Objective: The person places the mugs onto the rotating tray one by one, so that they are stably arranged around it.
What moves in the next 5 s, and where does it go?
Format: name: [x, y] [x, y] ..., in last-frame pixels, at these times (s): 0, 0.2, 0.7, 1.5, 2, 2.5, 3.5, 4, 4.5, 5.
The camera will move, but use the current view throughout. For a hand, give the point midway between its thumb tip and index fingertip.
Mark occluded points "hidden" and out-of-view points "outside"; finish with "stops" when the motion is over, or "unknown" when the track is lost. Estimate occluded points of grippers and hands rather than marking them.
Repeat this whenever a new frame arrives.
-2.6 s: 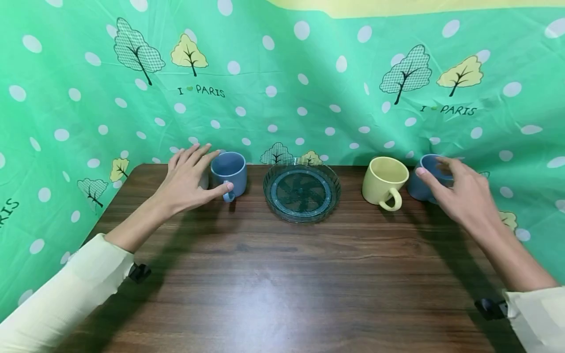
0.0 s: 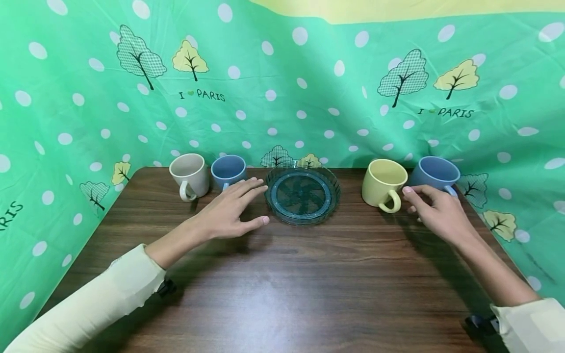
yellow mug: [385, 183] [385, 183] [385, 183] [384, 183] [384, 184] [384, 183] [376, 177] [369, 175] [362, 171] [353, 169]
left hand: [275, 203] [276, 205] [278, 209] [279, 212] stops
right hand: [416, 191] [413, 192] [406, 197] [400, 201] [398, 202] [402, 202] [399, 194] [393, 194] [388, 189] [380, 186]

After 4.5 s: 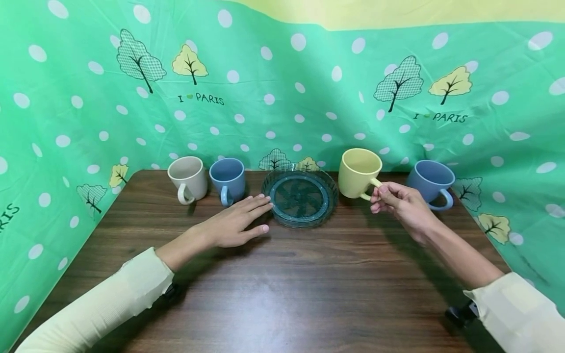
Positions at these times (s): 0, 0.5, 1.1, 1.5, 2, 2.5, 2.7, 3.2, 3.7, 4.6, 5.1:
yellow mug: [359, 174] [350, 172] [338, 176] [331, 178] [324, 182] [318, 186] [316, 187] [309, 190] [303, 193] [295, 195] [292, 196]
right hand: [385, 192] [377, 189] [365, 193] [359, 195] [353, 199] [347, 202] [345, 203] [339, 206] [333, 210] [326, 215] [325, 216]

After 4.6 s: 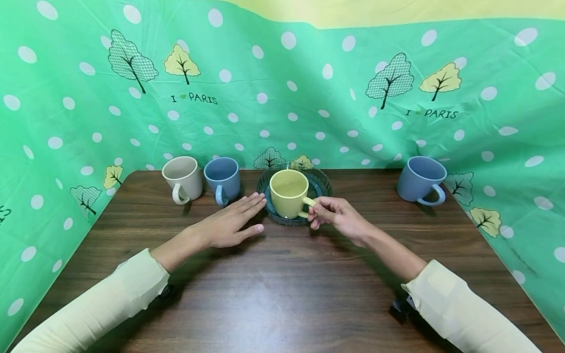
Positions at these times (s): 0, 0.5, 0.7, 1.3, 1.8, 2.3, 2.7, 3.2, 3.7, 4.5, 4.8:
right hand: [320, 212] [319, 213] [318, 213] [325, 205] [352, 190] [378, 187] [392, 184] [406, 185] [415, 188] [433, 188] [439, 189]

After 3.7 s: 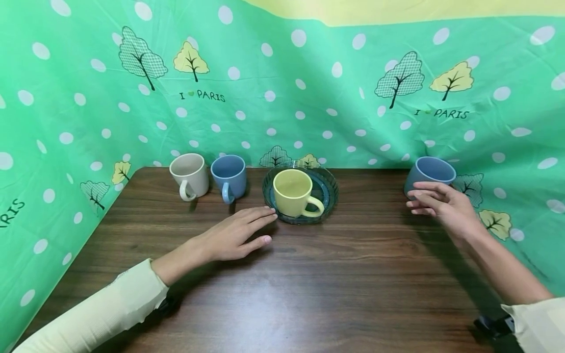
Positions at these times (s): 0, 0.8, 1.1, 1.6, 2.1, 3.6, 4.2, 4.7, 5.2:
left hand: [281, 229] [288, 237] [291, 238] [295, 238] [299, 240] unknown
right hand: [424, 189] [442, 189] [448, 190] [455, 192] [462, 193] [456, 194] [451, 192] stops

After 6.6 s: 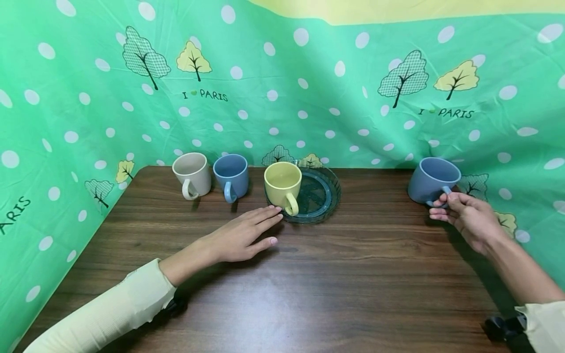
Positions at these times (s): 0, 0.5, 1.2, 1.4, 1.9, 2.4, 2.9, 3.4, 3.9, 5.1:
blue mug: [434, 180] [429, 182] [409, 180] [404, 179] [390, 178] [378, 175] [366, 173] [355, 169] [339, 172] [322, 183]
right hand: [452, 197] [451, 197] [435, 197] [431, 197] [419, 195] [408, 193] [397, 190] [387, 186] [371, 187] [355, 196]

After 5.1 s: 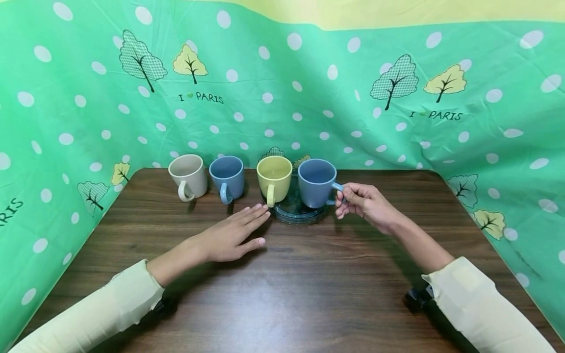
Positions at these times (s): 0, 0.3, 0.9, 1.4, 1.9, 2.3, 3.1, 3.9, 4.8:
blue mug: [316, 183] [315, 184] [313, 186] [312, 187] [312, 187] [311, 186] [312, 187] [306, 193] [299, 195]
left hand: [274, 228] [276, 232] [287, 244] [292, 239] unknown
right hand: [348, 195] [347, 197] [345, 198] [344, 199] [343, 198] [343, 198] [342, 184] [335, 187] [331, 190]

